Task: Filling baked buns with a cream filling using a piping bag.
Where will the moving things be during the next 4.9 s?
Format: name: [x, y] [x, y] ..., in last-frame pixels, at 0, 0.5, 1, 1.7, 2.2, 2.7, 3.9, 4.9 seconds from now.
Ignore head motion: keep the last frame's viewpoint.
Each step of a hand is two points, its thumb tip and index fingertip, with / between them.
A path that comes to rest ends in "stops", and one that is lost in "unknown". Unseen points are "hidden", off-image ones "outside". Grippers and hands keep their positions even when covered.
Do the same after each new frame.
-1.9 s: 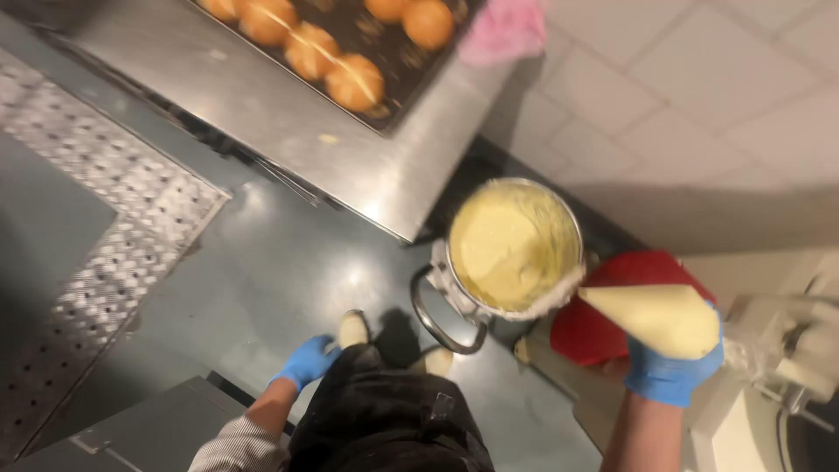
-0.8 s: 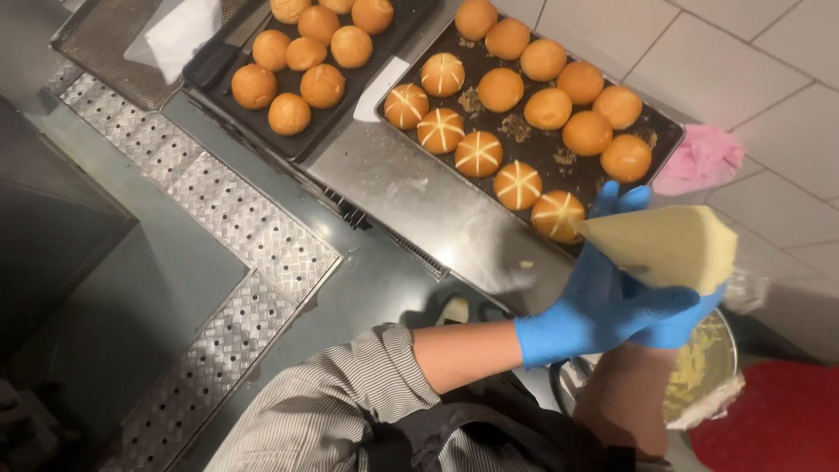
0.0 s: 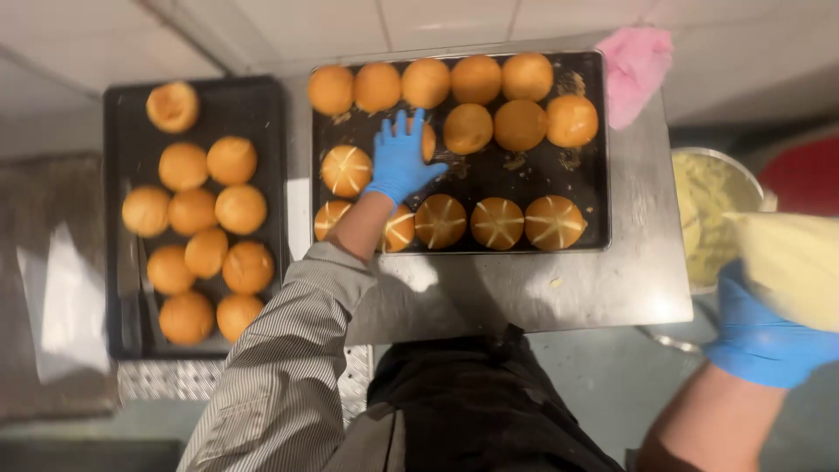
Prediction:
cream-filled piping bag: [793, 266] outside outside [695, 301] [664, 301] [649, 298] stops
round scored bun: [414, 140] [538, 203] [607, 281] [601, 283] stops
left hand: [443, 168]/[422, 106] [540, 235]/[552, 176] [602, 314]/[602, 267] [583, 325]/[583, 290] [589, 324]/[583, 303] [587, 326]/[577, 307] [565, 318]/[584, 293] [564, 310]/[576, 289]
right hand: [826, 250]/[808, 237] outside [835, 312]/outside [761, 296]/[737, 299] [721, 284]/[687, 300] [704, 276]/[680, 292] stops

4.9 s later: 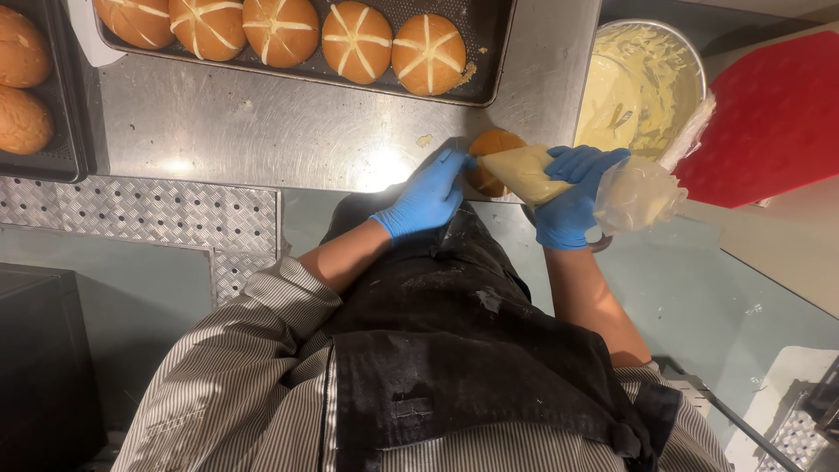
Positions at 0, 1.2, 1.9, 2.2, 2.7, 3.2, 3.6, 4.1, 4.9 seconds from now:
cream-filled piping bag: [544, 176] [546, 181] [553, 184] [555, 182] [570, 187] [568, 192] [552, 190] [565, 193] [723, 201]
round scored bun: [496, 161] [501, 168] [507, 166] [515, 163] [517, 161] [512, 167] [509, 168] [507, 166] [502, 165]
left hand: [453, 186]/[470, 162] [455, 185]/[472, 167] [457, 186]/[483, 167] [467, 167]/[483, 152] [476, 158]/[510, 148] [474, 177]/[500, 160] [467, 178]/[491, 152] [466, 193]/[478, 174] [487, 194]/[484, 161]
right hand: [612, 151]/[584, 170] [609, 159]/[581, 176] [621, 166]/[590, 185] [626, 162]/[595, 181] [638, 170]/[606, 189] [636, 177]/[597, 197] [617, 180]/[581, 198] [623, 182]/[596, 194] [709, 185]/[705, 181]

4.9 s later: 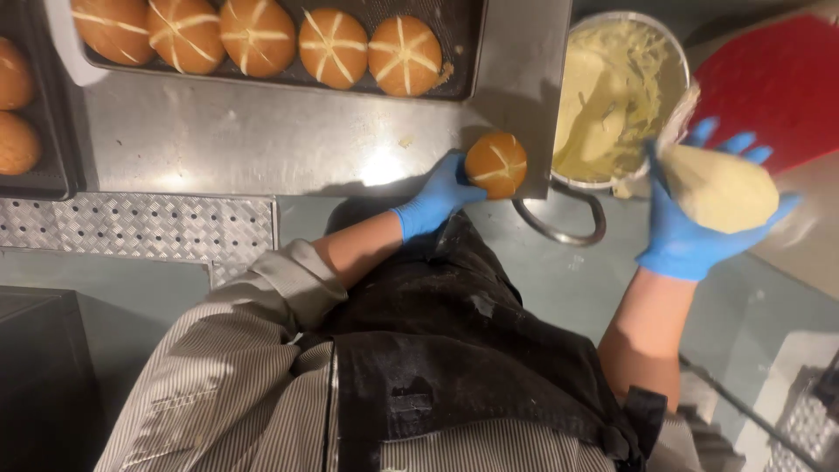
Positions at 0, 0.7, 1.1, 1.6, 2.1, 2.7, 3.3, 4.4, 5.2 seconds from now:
cream-filled piping bag: [718, 189] [670, 182] [661, 186] [639, 221] [652, 254] [676, 218] [564, 170] [433, 171] [427, 172]
round scored bun: [496, 164] outside outside outside stops
round scored bun: hidden outside outside outside outside [440, 145] [339, 161] [353, 151] [346, 158]
left hand: [483, 193]/[478, 161] [274, 19]/outside outside outside outside [442, 191]/[444, 127] [370, 188]/[361, 152] [374, 205]/[373, 167] [369, 212]/[373, 178]
right hand: [703, 173]/[699, 170] [745, 192]/[697, 143] [740, 189]/[688, 160] [710, 237]/[661, 194] [729, 284]/[691, 236] [759, 226]/[701, 181] [622, 160]/[585, 130] [454, 147]/[436, 145] [477, 143]/[460, 168]

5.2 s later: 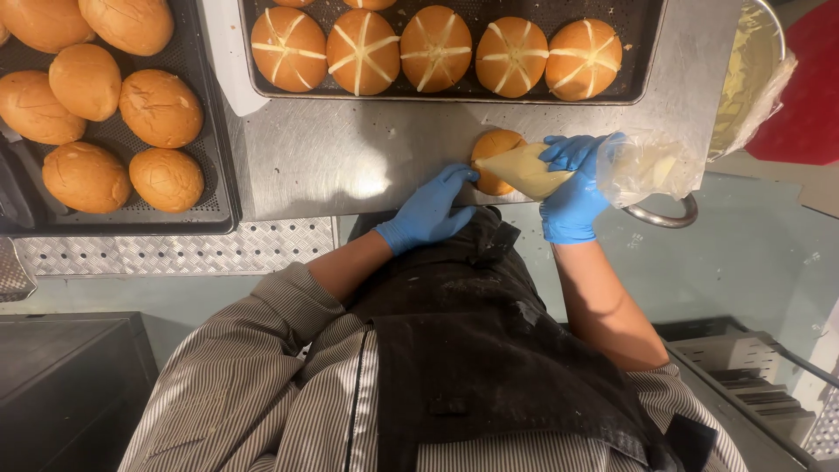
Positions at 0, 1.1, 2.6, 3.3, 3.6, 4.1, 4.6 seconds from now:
cream-filled piping bag: [544, 169] [549, 172] [558, 177] [555, 173] [565, 174] [564, 178] [550, 175]
round scored bun: [498, 161] [510, 155] [516, 160] [520, 156] [522, 156] [512, 159] [511, 159]
left hand: [470, 211]/[473, 176] [471, 185]/[480, 156] [472, 174]/[503, 151] [470, 188]/[491, 163] [496, 157]/[527, 143] [470, 182]/[502, 156] [459, 202]/[482, 166]
right hand: [606, 138]/[580, 164] [596, 152]/[579, 168] [610, 158]/[587, 177] [604, 152]/[587, 171] [619, 154]/[598, 170] [611, 164]/[590, 175] [598, 154]/[580, 174]

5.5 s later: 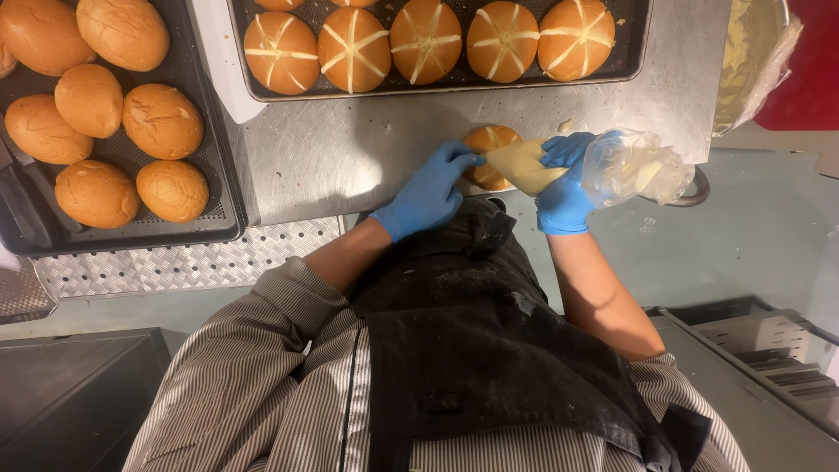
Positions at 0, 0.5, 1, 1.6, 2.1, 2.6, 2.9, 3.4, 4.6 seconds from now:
cream-filled piping bag: [540, 165] [540, 162] [632, 157] [698, 142] [740, 99] [730, 96] [739, 103] [744, 98] [501, 181]
round scored bun: [493, 156] [489, 155] [483, 158] [466, 121] outside [397, 25] stops
round scored bun: hidden hidden hidden outside outside outside outside [414, 115] [368, 198]
left hand: [451, 189]/[478, 159] [449, 193]/[452, 164] [461, 177]/[468, 162] [443, 124]/[444, 96] outside outside outside [441, 160]/[422, 91] [421, 231]/[411, 185]
right hand: [589, 142]/[570, 161] [583, 139]/[570, 158] [770, 121]/[712, 137] [799, 116]/[729, 122] outside/[810, 54] outside/[777, 61] outside/[791, 65] outside/[794, 43] [568, 156]/[526, 162]

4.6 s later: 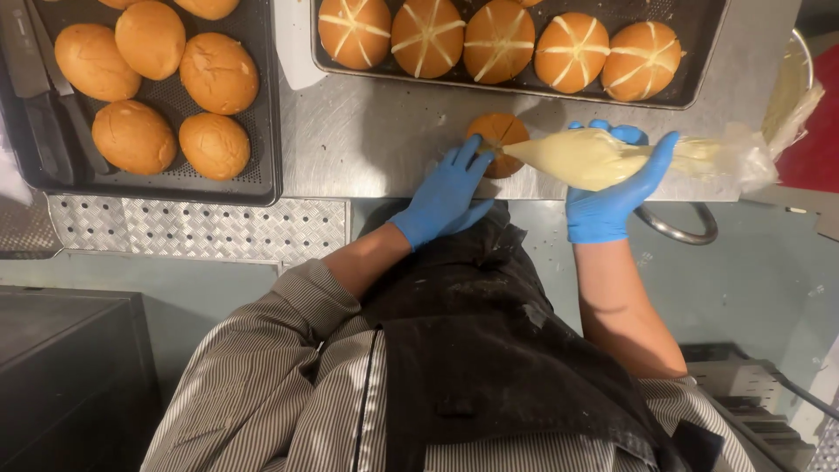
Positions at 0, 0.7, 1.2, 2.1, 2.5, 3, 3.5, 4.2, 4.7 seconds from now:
cream-filled piping bag: [596, 157] [553, 144] [544, 144] [554, 149] stops
round scored bun: [497, 144] [501, 139] [500, 139] [515, 138] stops
left hand: [489, 203]/[490, 155] [484, 196]/[479, 161] [481, 191]/[477, 161] [470, 196]/[494, 159] [468, 167]/[497, 127] [469, 190]/[496, 154] [466, 174]/[488, 141] [466, 177]/[484, 148] [469, 164]/[490, 127]
right hand: [679, 138]/[628, 141] [597, 114]/[580, 138] [588, 114]/[576, 136] [599, 123]/[585, 139] [597, 124]/[596, 128] [597, 120]/[593, 128] [594, 115]/[590, 125] [592, 122]/[593, 117] [600, 114]/[592, 121]

